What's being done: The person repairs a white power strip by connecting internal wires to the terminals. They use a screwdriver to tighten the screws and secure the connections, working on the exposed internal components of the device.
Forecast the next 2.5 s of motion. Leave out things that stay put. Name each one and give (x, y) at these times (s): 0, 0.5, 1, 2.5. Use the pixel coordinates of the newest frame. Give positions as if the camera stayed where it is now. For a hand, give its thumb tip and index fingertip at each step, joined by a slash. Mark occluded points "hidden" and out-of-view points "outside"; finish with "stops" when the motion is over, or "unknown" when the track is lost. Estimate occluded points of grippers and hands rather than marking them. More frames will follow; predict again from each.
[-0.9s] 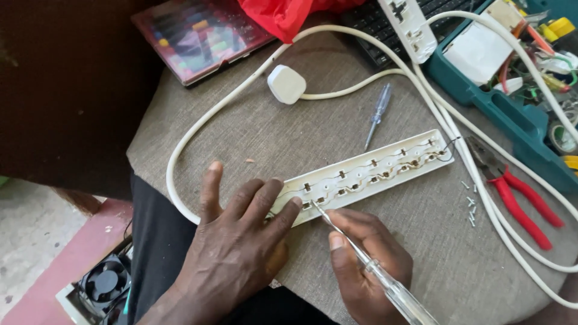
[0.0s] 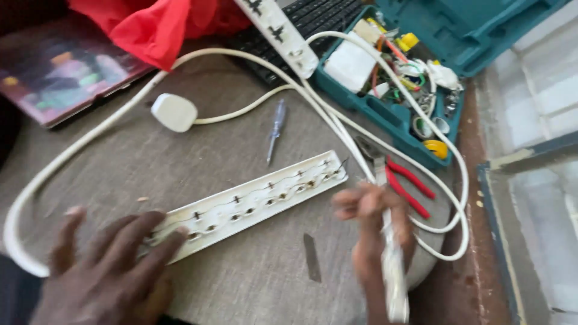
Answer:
clear-handled screwdriver: (391, 248) (377, 182) (378, 184) (375, 174)
left hand: (165, 271)/(179, 232) (202, 261)/(207, 233) (351, 233)/(341, 230) (348, 236)/(343, 227)
right hand: (373, 199)/(361, 190) (345, 171)/(352, 152) (340, 165)/(342, 163) (337, 170)/(347, 160)

